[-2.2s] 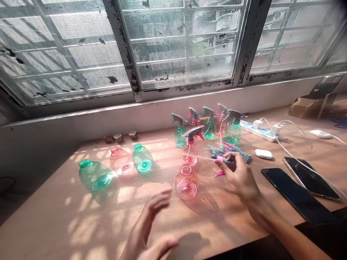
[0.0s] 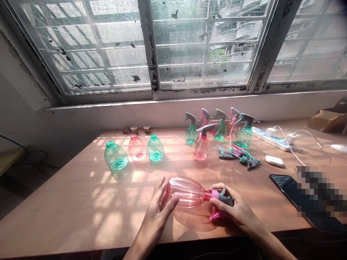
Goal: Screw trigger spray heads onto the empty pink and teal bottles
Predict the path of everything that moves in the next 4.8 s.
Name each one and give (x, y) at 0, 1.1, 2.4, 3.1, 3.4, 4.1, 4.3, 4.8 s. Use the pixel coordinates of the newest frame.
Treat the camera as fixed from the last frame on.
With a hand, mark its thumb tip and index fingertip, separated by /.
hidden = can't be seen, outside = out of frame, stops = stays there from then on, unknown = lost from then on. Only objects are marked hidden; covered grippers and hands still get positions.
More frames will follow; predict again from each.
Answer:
left hand: (173, 194)/(168, 177) (185, 211)/(171, 178) (182, 206)/(172, 177) (183, 211)/(168, 178) (183, 211)/(168, 178) (181, 209)/(167, 179) (182, 210)/(170, 180) (183, 211)/(173, 178)

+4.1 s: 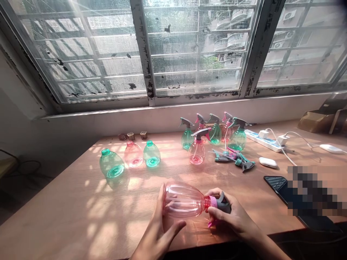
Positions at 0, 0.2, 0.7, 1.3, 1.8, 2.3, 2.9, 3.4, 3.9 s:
left hand: (178, 216)/(164, 185) (179, 217)/(167, 186) (179, 217)/(169, 184) (180, 216)/(167, 182) (183, 222)/(167, 183) (181, 226)/(167, 187) (183, 226)/(163, 185) (180, 225)/(165, 187) (181, 221)/(166, 186)

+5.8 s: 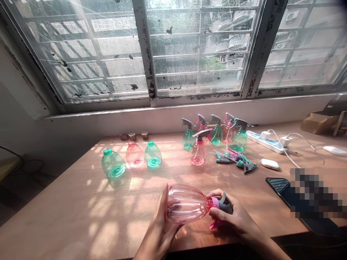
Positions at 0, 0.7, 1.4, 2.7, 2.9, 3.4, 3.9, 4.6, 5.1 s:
left hand: (180, 218)/(164, 184) (181, 221)/(166, 186) (182, 224)/(165, 187) (183, 225)/(165, 186) (179, 218)/(169, 186) (181, 221)/(168, 186) (180, 217)/(168, 184) (176, 216)/(168, 185) (181, 221)/(168, 186)

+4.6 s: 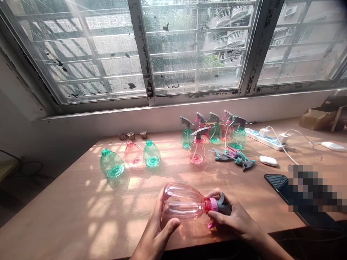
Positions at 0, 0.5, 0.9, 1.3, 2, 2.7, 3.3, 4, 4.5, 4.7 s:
right hand: (207, 213)/(207, 204) (207, 211)/(207, 202) (207, 207)/(208, 199) (207, 205)/(208, 198) (208, 209)/(207, 201) (206, 210)/(207, 203) (207, 208)/(207, 200) stops

